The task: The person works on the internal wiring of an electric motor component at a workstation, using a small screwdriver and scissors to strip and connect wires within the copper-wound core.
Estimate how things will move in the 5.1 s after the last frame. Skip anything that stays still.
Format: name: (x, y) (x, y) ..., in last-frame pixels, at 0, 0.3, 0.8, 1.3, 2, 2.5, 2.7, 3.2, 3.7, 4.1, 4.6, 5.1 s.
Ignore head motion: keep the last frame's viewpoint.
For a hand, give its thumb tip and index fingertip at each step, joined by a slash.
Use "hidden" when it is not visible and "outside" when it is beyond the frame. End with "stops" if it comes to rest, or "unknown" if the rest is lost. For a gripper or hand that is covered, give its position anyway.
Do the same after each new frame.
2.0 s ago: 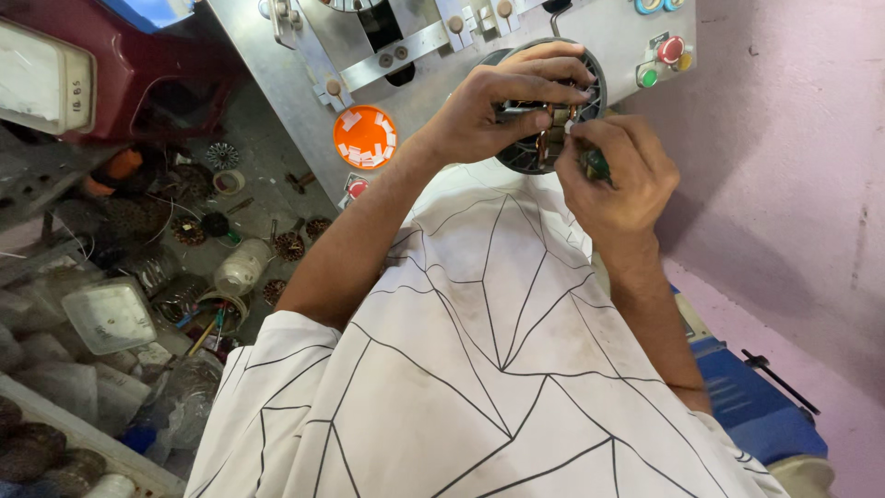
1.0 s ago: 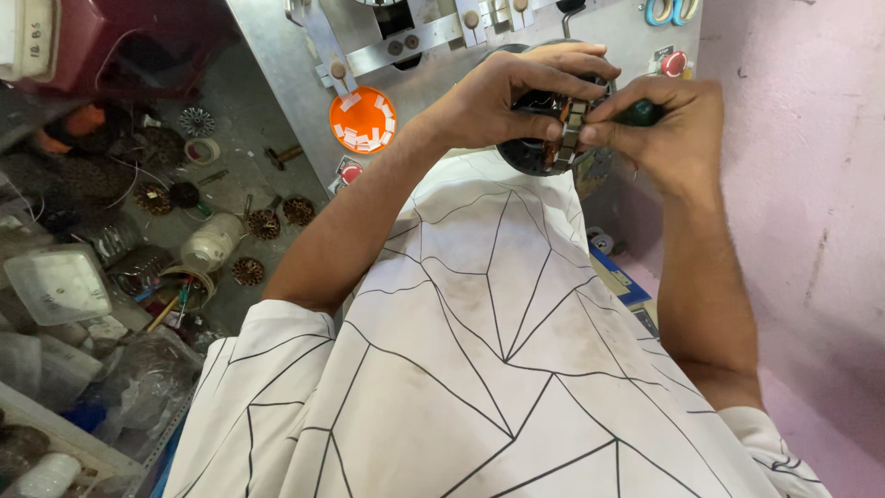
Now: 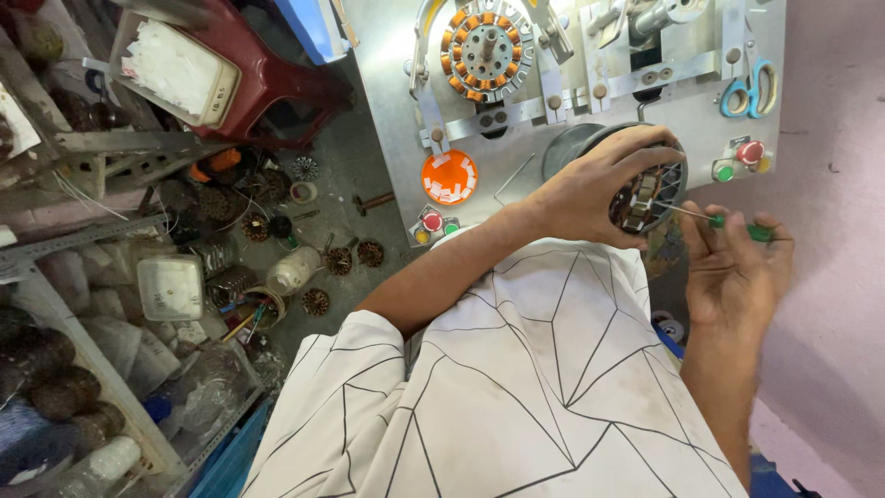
green-handled screwdriver: (726, 223) (755, 226) (757, 230) (752, 235) (762, 250) (762, 249) (742, 244) (736, 251) (706, 240) (742, 225) (765, 191) (759, 178)
copper-wound stator with shaft: (642, 198) (657, 187) (641, 190) (641, 190) (641, 190) (641, 202) (632, 195) (647, 187) (641, 196) stops
left hand: (645, 245)/(685, 156) (659, 240)/(693, 140) (539, 95)/(435, 66) (529, 50)/(421, 37) (576, 157)/(538, 89) (636, 275)/(683, 145) (629, 252)/(667, 130) (640, 233)/(679, 148) (634, 205)/(667, 172) (638, 191)/(668, 144) (637, 185)/(661, 150) (637, 190)/(663, 155)
right hand: (735, 218)/(762, 213) (726, 222)/(810, 225) (726, 220)/(806, 219) (722, 232)/(806, 231) (716, 238)/(817, 250) (710, 236)/(820, 248) (696, 232)/(809, 244) (696, 230)/(798, 262) (675, 223)/(738, 257) (698, 207)/(793, 212) (716, 202)/(865, 210) (708, 180)/(840, 161)

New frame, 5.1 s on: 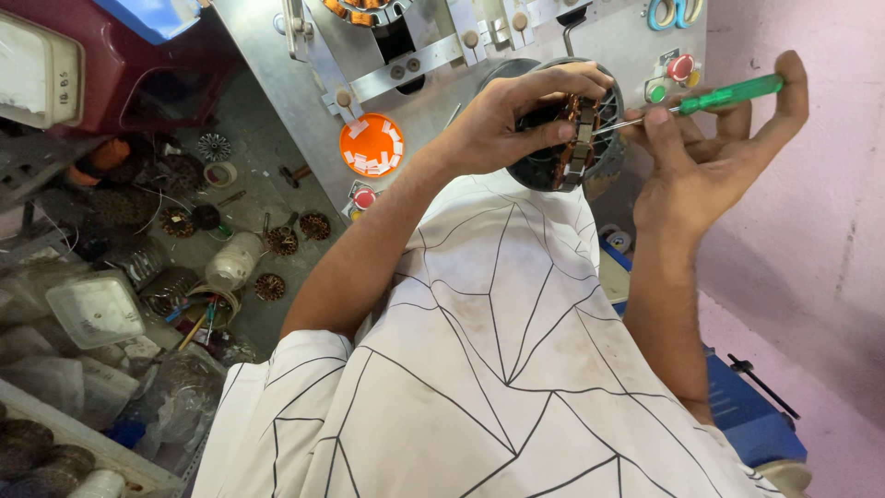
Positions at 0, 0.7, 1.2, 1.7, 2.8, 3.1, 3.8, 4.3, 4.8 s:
green-handled screwdriver: (702, 102) (710, 114) (641, 105) (672, 110) (692, 107) (701, 109) (679, 76) (703, 102) (686, 139)
left hand: (574, 136)/(598, 91) (580, 133)/(603, 106) (582, 129)/(607, 104) (585, 130)/(605, 119) (582, 131)/(606, 120) (582, 129)/(602, 118) (578, 129)/(596, 118) (577, 130)/(596, 119) (575, 128)/(581, 126)
right hand: (650, 112)/(787, 70) (659, 118)/(796, 86) (630, 113)/(660, 76) (647, 113)/(718, 75) (650, 111)/(776, 70) (652, 110)/(797, 85) (638, 96)/(754, 11) (644, 111)/(807, 76) (639, 136)/(757, 128)

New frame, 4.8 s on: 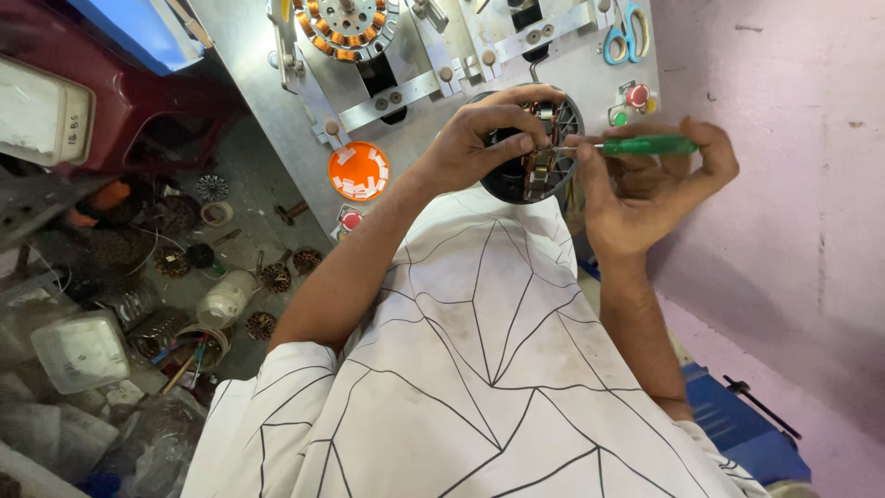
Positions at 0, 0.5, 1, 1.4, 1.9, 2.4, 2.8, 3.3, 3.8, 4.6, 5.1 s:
green-handled screwdriver: (625, 145) (629, 133) (613, 136) (571, 158) (601, 181) (649, 138) (642, 118) (610, 159) (630, 187) (710, 243) (710, 318)
copper-wound stator with shaft: (541, 152) (526, 160) (528, 164) (525, 170) (534, 158) (540, 153) (550, 153) (554, 156) (567, 149) (571, 142) (571, 142)
left hand: (533, 143)/(539, 142) (528, 147)/(541, 130) (531, 151)/(556, 131) (530, 147)/(554, 134) (526, 163)/(546, 125) (523, 144)/(545, 118) (529, 156)/(551, 120) (533, 157)/(550, 123) (536, 158)/(558, 109) (398, 164)/(392, 152) (381, 162)/(377, 144)
right hand: (587, 146)/(678, 130) (586, 139)/(685, 106) (574, 141)/(673, 116) (549, 155)/(594, 127) (569, 163)/(649, 179) (608, 135)/(715, 116) (601, 126)/(693, 89) (573, 156)/(636, 140) (592, 178)/(682, 179) (658, 252)/(674, 231) (685, 341)/(685, 325)

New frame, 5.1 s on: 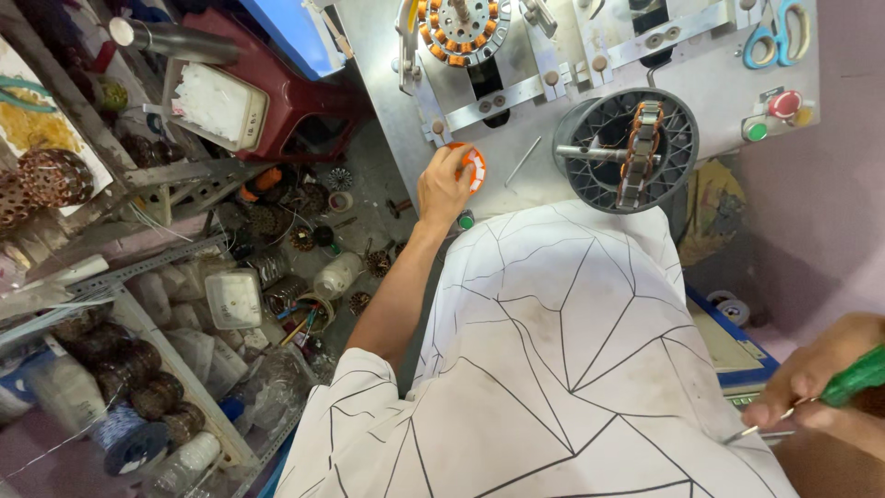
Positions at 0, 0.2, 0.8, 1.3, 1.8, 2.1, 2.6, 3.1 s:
green-handled screwdriver: (837, 390) (822, 385) (747, 287) (650, 240) (674, 232) (704, 225) (684, 231) (669, 222)
copper-wound stator with shaft: (640, 154) (640, 154) (640, 154) (640, 154) (640, 154) (638, 174) (636, 155) (633, 163)
small white insulation piece: hidden hidden hidden (597, 217) (630, 211) (664, 185) (654, 187) (651, 181)
left hand: (471, 167)/(470, 150) (474, 165)/(474, 154) (458, 156)/(459, 149) (580, 212)/(580, 201) (621, 212)/(625, 191) (643, 240)/(670, 124) (638, 210)/(667, 134) (631, 180)/(660, 158)
right hand: (796, 411)/(798, 392) (784, 411)/(809, 363) (719, 279)/(716, 245) (602, 221)/(617, 208) (645, 209)/(654, 202) (666, 195)/(683, 185) (656, 196)/(672, 190) (654, 191)/(659, 182)

